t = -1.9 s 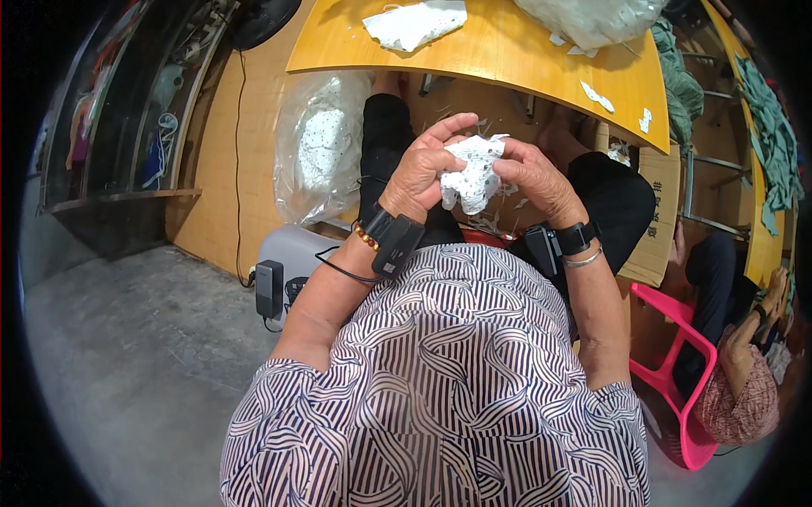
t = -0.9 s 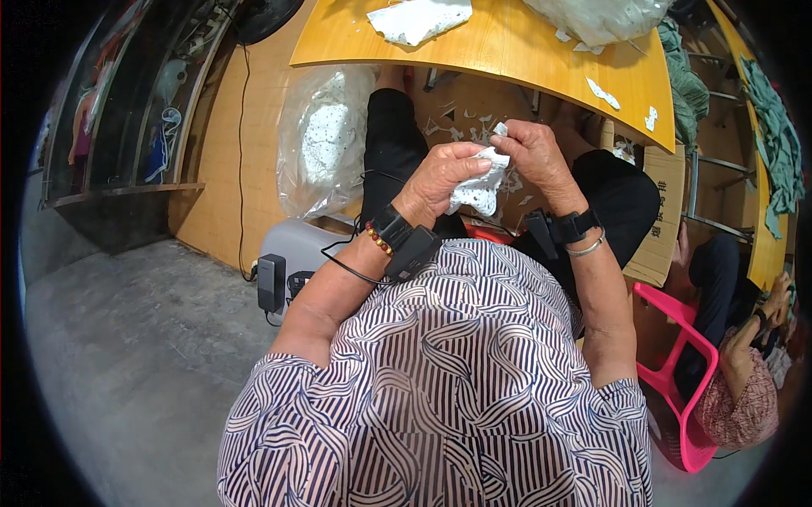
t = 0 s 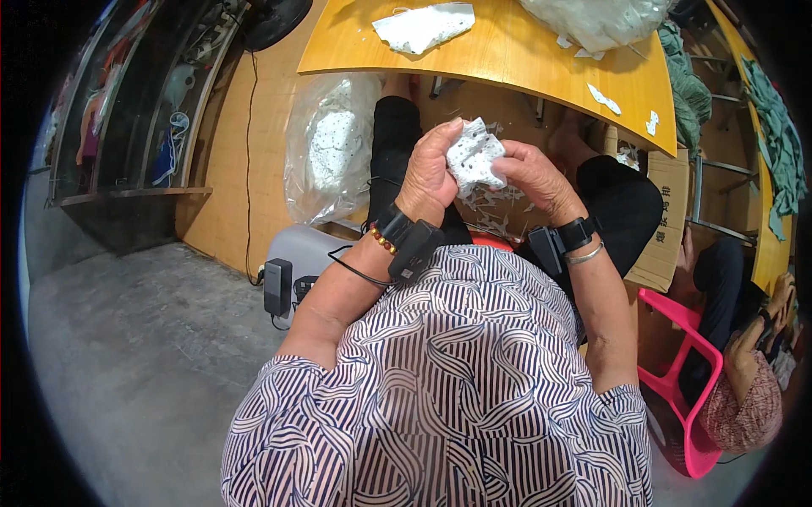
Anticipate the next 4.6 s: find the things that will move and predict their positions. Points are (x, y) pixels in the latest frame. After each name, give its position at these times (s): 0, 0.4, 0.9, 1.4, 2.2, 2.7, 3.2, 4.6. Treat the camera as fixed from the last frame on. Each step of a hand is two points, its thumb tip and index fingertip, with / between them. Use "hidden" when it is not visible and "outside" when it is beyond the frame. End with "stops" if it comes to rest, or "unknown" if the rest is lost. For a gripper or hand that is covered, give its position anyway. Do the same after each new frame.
white dotted fabric piece: (475, 157) (469, 156) (489, 188) (476, 192) (467, 186) (471, 202) (461, 155) (471, 134)
left hand: (454, 121)/(468, 120) (425, 118)/(442, 118) (501, 179)/(502, 126) (484, 161)/(488, 160) (465, 140)/(475, 146) (487, 177)/(497, 171) (455, 122)/(468, 117) (422, 108)/(449, 99)
right hand: (500, 152)/(484, 152) (498, 146)/(489, 137) (487, 160)/(479, 159) (515, 139)/(508, 133) (499, 164)/(495, 167) (498, 161)/(501, 160) (514, 145)/(516, 135) (498, 117)/(489, 103)

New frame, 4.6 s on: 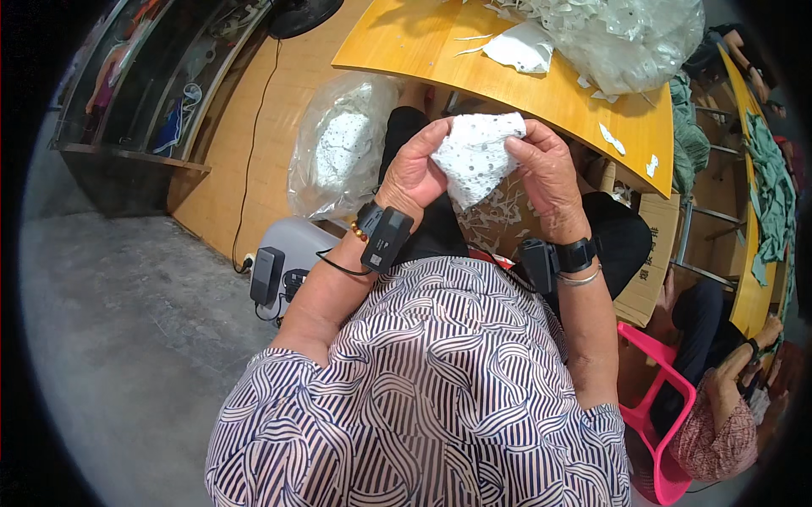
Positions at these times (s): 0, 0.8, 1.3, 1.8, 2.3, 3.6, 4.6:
white dotted fabric piece: (477, 155) (475, 166) (474, 181) (343, 125) hidden hidden hidden
white dotted fabric piece: (521, 47) (521, 47) (521, 47) (521, 47) (530, 70) (494, 189) (498, 204)
left hand: (442, 121)/(467, 117) (444, 167)/(445, 154) (448, 177)/(464, 161) (331, 172)/(336, 174) (379, 144)/(387, 135) (506, 160)/(507, 157) (493, 178)/(501, 174)
right hand: (511, 140)/(504, 126) (533, 124)/(499, 127) (499, 165)/(491, 143) (526, 95)/(523, 83) (552, 93)/(554, 87) (513, 199)/(509, 179) (538, 206)/(535, 196)

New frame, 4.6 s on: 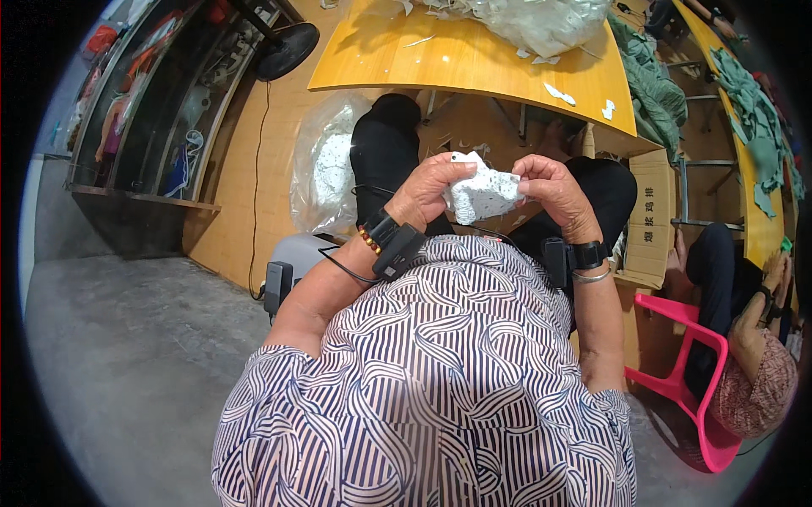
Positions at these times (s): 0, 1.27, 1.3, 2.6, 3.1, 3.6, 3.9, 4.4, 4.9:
white dotted fabric piece: (482, 190) (488, 179) (480, 179) (454, 192) (331, 146) (336, 160) hidden hidden hidden
white dotted fabric piece: hidden hidden hidden hidden hidden hidden hidden outside (423, 33)
left hand: (472, 166)/(480, 161) (491, 172)/(504, 162) (486, 165)/(501, 154) (468, 176)/(475, 170) (320, 138)/(332, 129) (341, 188)/(348, 191) (336, 180)/(343, 177) (343, 161)/(351, 155) (401, 129)/(412, 120)
right hand: (521, 185)/(517, 176) (502, 135)/(489, 129) (510, 128)/(496, 124) (485, 173)/(489, 179) (503, 168)/(499, 151) (450, 21)/(450, 20) outside (469, 27)/(474, 33) (520, 64)/(528, 60)

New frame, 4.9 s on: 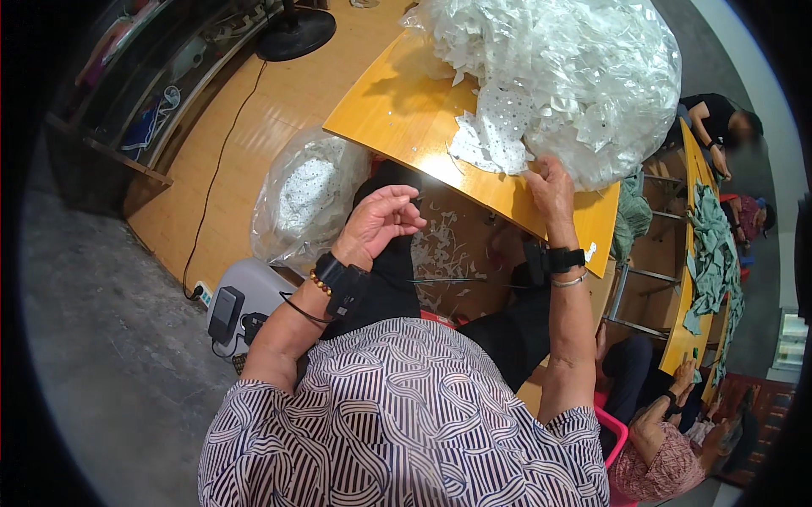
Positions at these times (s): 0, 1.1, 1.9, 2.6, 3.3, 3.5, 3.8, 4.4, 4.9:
white dotted fabric piece: (506, 109) (496, 121) (473, 192) (432, 191) (433, 195) (434, 197) (440, 223) (444, 273) (424, 305)
white dotted fabric piece: (488, 146) (488, 146) (488, 146) (467, 149) (462, 144) (473, 150) stops
left hand: (400, 200)/(412, 194) (434, 223)/(445, 222) (472, 172)/(481, 164) (421, 184)/(427, 169) (427, 188)/(434, 166) (434, 194)/(448, 170) (434, 207)/(454, 181) (459, 272)/(473, 220) (465, 262)/(468, 265)
right hand: (524, 170)/(531, 166) (499, 141)/(505, 139) (477, 226)/(482, 222) (490, 170)/(484, 164) (481, 168)/(471, 150) (471, 177)/(464, 154) (474, 219)/(460, 209) (460, 261)/(456, 259) (478, 258)/(465, 245)

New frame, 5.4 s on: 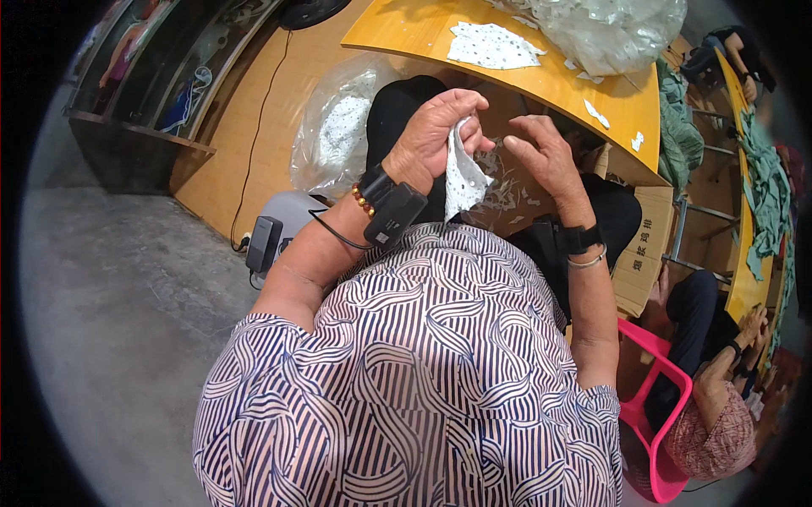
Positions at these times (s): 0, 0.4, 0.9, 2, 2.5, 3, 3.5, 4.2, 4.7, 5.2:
white dotted fabric piece: (463, 176) (468, 162) (480, 184) (467, 179) (468, 181) (468, 184) (479, 194) (484, 147) (504, 149) (496, 159)
left hand: (472, 97)/(485, 105) (453, 82)/(465, 87) (502, 172)/(502, 170) (475, 160)/(478, 162) (478, 161)/(483, 165) (483, 158)/(483, 165) (488, 169)/(485, 172) (459, 108)/(470, 113) (472, 130)/(485, 129) (488, 148)/(495, 128)
right hand: (513, 143)/(517, 125) (500, 179)/(495, 174) (508, 160)/(497, 155) (493, 161)/(492, 165) (495, 161)/(498, 158) (491, 161)/(494, 161) (485, 144)/(490, 146) (508, 143)/(503, 133) (520, 120)/(513, 113) (519, 119)/(508, 112)

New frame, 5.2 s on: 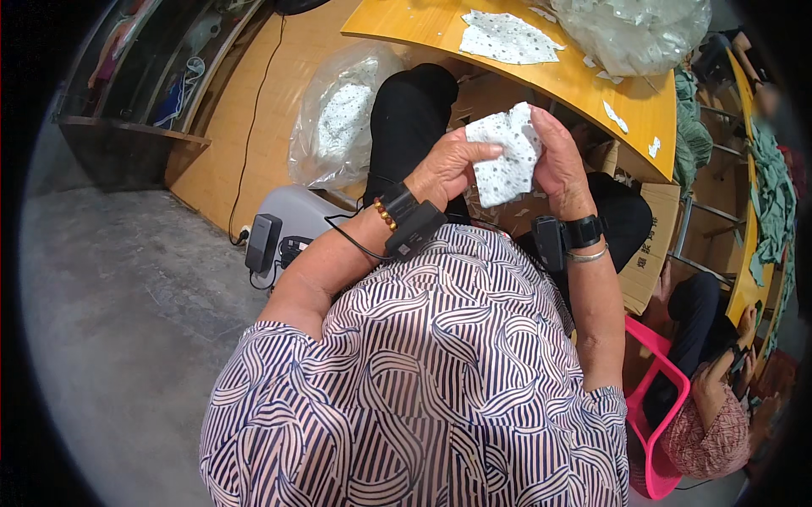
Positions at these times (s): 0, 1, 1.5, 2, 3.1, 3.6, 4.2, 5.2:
white dotted fabric piece: (504, 155) (336, 100) hidden hidden hidden hidden hidden hidden
white dotted fabric piece: (509, 38) (508, 38) (502, 69) (495, 118) (501, 163) (501, 164) (493, 188) (497, 156)
left hand: (498, 146)/(506, 124) (338, 135)/(334, 128) (443, 102)/(473, 109) (485, 102)/(499, 93) (497, 154)/(517, 121) (493, 159)/(511, 133) (512, 170)/(515, 167) (481, 150)/(486, 119)
right hand: (532, 116)/(520, 108) (522, 78)/(523, 63) (529, 101)/(529, 95) (534, 164)/(536, 160) (529, 156)/(518, 146) (533, 157)/(529, 154) (523, 164)/(515, 145) (535, 161)/(534, 150)

